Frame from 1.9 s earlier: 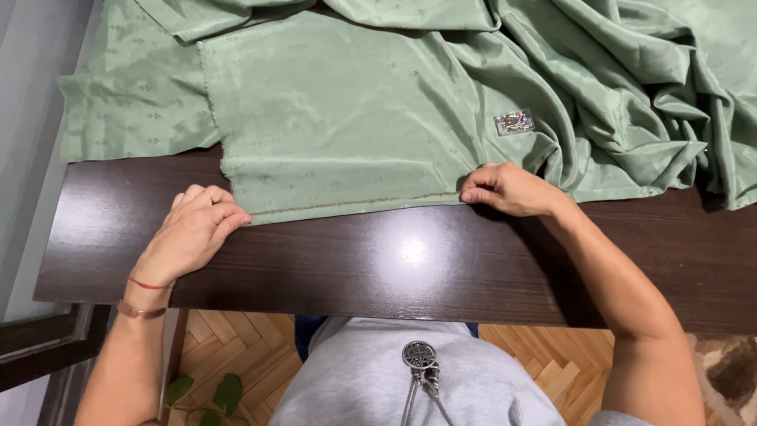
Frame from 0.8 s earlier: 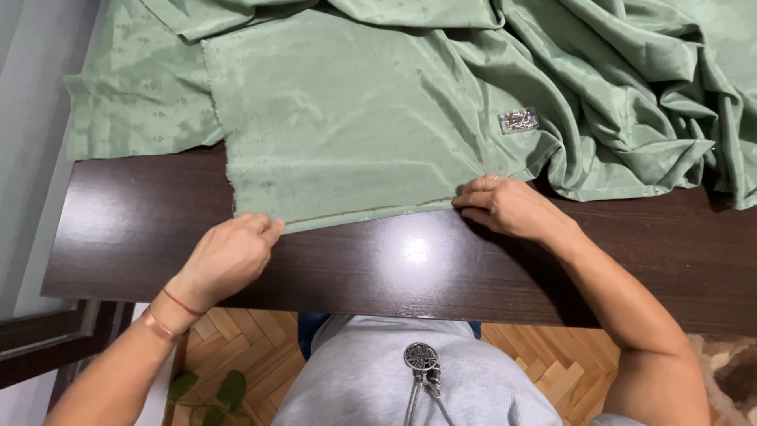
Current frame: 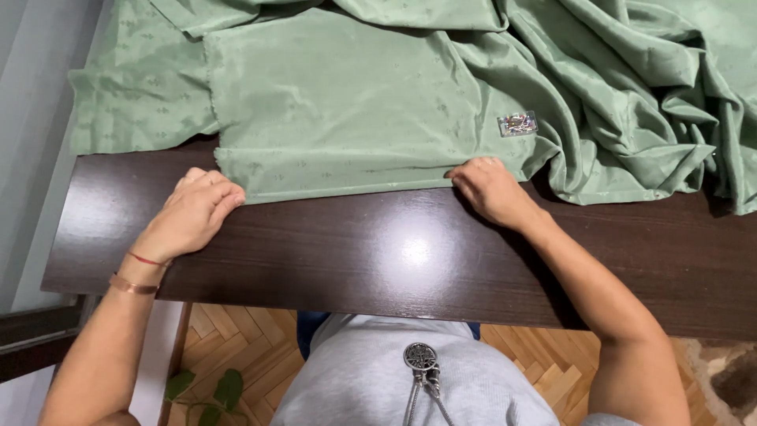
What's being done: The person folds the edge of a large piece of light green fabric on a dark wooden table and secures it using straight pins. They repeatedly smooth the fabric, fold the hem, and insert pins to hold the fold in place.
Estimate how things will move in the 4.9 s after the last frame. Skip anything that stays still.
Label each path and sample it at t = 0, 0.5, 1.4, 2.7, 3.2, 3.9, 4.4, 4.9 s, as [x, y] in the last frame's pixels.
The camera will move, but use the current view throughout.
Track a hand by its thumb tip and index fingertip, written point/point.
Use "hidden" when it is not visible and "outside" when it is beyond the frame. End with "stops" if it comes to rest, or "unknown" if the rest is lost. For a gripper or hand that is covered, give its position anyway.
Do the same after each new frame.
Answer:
large light green fabric: [406, 104] [404, 103] [406, 101] [410, 98] [414, 98] [427, 86] [432, 78] [430, 62]
left hand: [238, 199]/[240, 201] [240, 203]/[199, 208] [238, 205]/[219, 210] [238, 212]/[215, 182] [247, 210]/[227, 214] [345, 129]/[338, 128] [361, 89]/[359, 92] [336, 109]/[334, 101]
right hand: [454, 182]/[451, 176] [461, 180]/[466, 174] [474, 184]/[472, 176] [515, 121]/[519, 117] [518, 123]/[527, 119] [517, 121]/[519, 113] [421, 154]/[418, 154] [474, 75]/[475, 75]

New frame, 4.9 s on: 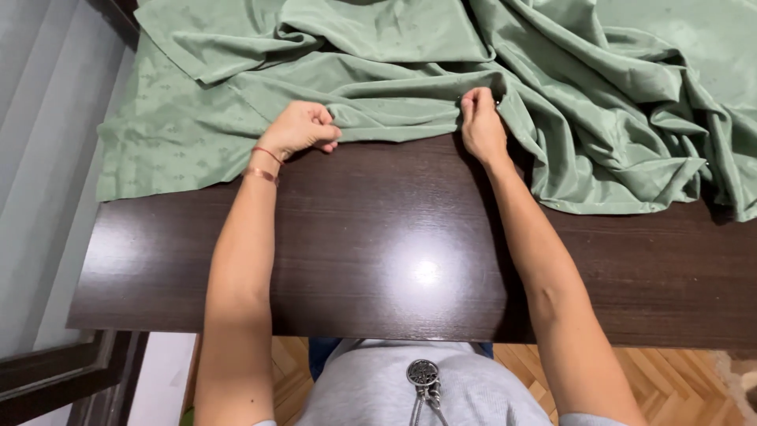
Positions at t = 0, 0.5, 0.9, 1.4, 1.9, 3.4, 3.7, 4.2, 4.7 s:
left hand: [338, 138]/[335, 130] [336, 148]/[334, 135] [338, 150]/[328, 126] [337, 150]/[325, 125] [334, 153]/[324, 122] [340, 170]/[341, 156] [348, 173]/[349, 167] [355, 191]/[350, 185] [355, 209]/[345, 205]
right hand: [466, 98]/[467, 99] [352, 137]/[351, 133] [351, 148]/[348, 144] [350, 149]/[348, 144] [347, 156]/[346, 145] [406, 185]/[406, 171] [441, 186]/[439, 161] [422, 195]/[422, 190] [424, 203]/[420, 194]

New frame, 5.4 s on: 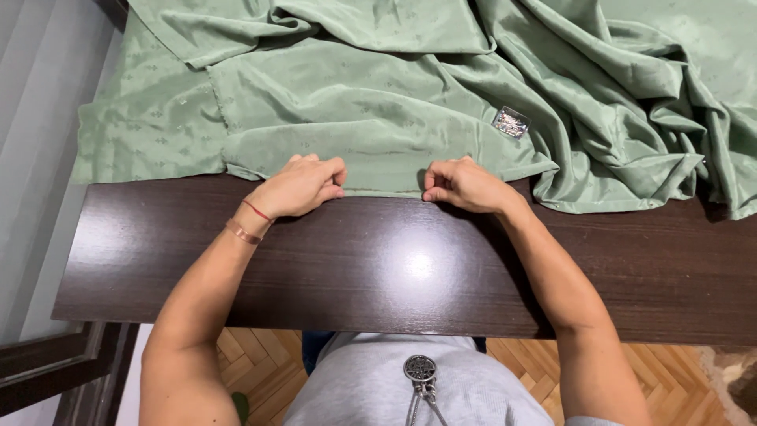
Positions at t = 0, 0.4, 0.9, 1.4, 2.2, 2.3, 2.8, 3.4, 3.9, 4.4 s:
left hand: [343, 194]/[338, 187] [343, 193]/[346, 197] [344, 203]/[345, 193] [342, 184]/[337, 185] [302, 178]/[295, 175] [300, 176]/[292, 175] [297, 174]/[307, 172] [287, 174]/[323, 173] [295, 178]/[329, 179] [338, 186]/[364, 183]
right hand: [425, 199]/[429, 191] [427, 196]/[426, 194] [426, 204]/[424, 191] [426, 193]/[424, 182] [451, 179]/[454, 175] [452, 180]/[454, 175] [455, 183]/[440, 177] [453, 188]/[450, 187] [455, 189]/[434, 182] [458, 189]/[436, 183]

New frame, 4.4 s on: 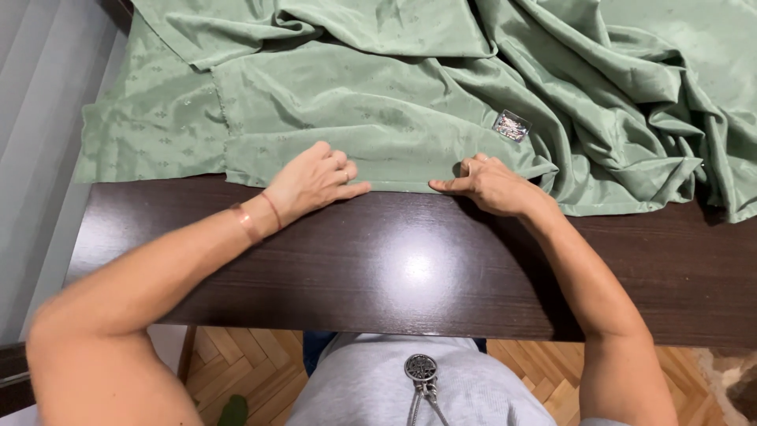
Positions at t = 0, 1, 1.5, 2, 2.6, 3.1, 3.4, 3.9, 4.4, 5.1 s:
straight pin: hidden hidden hidden [389, 174] [387, 188] [385, 186] [384, 187] [387, 189] [387, 189] hidden
left hand: [339, 188]/[364, 185] [364, 193]/[382, 190] [371, 193]/[380, 189] [379, 193]/[375, 193] [381, 190]/[371, 194] [377, 186]/[366, 188] [376, 187]/[367, 192] [373, 199]/[365, 191] [349, 205]/[340, 172] [416, 160]/[410, 125]
right hand: [458, 192]/[436, 186] [507, 125]/[510, 123] [509, 108]/[515, 102] [396, 172]/[391, 171] [394, 188]/[388, 184] [387, 183]/[388, 184] [388, 184]/[388, 180] [421, 147]/[424, 135] [509, 128]/[512, 128] [527, 109]/[527, 114]

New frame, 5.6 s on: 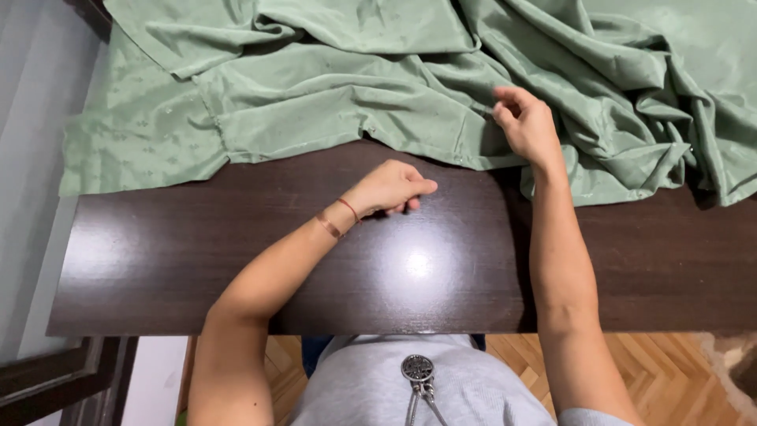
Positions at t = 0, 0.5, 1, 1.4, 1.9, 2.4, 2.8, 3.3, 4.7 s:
left hand: [434, 187]/[425, 193] [383, 117]/[380, 136] [387, 112]/[381, 118] [408, 121]/[405, 130] [377, 104]/[379, 108] [378, 107]/[379, 114] [371, 105]/[370, 111] [368, 107]/[370, 111] [364, 107]/[365, 112]
right hand: [496, 108]/[495, 93] [505, 93]/[506, 82] [500, 116]/[497, 112] [486, 108]/[489, 106] [487, 118]/[492, 117] [487, 114]/[486, 112] [488, 112]/[486, 102] [427, 122]/[427, 125] [399, 148]/[407, 147]

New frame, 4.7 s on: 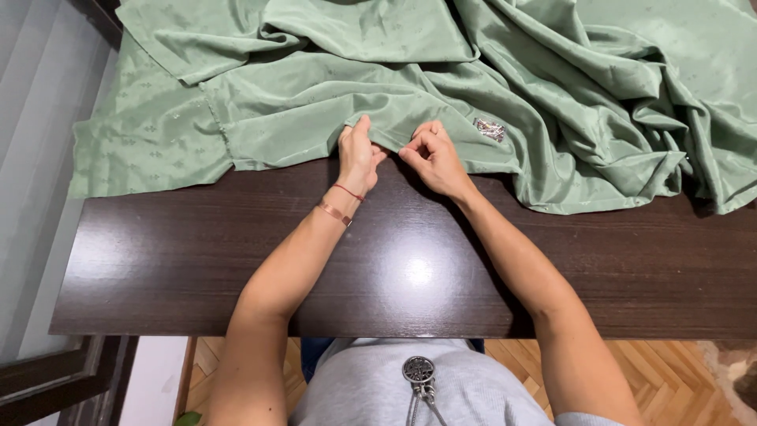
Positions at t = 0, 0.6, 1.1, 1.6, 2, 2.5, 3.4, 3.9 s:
left hand: [367, 113]/[368, 117] [362, 125]/[363, 127] [360, 130]/[358, 131] [363, 127]/[360, 127] [328, 123]/[336, 126] [327, 117]/[328, 125] [283, 167]/[242, 176] [262, 116]/[255, 128]
right hand: [401, 153]/[409, 152] [399, 158]/[404, 153] [401, 158]/[407, 154] [390, 159]/[405, 151] [490, 129]/[495, 125] [480, 133]/[483, 133] [488, 126]/[493, 130] [485, 115]/[465, 108]

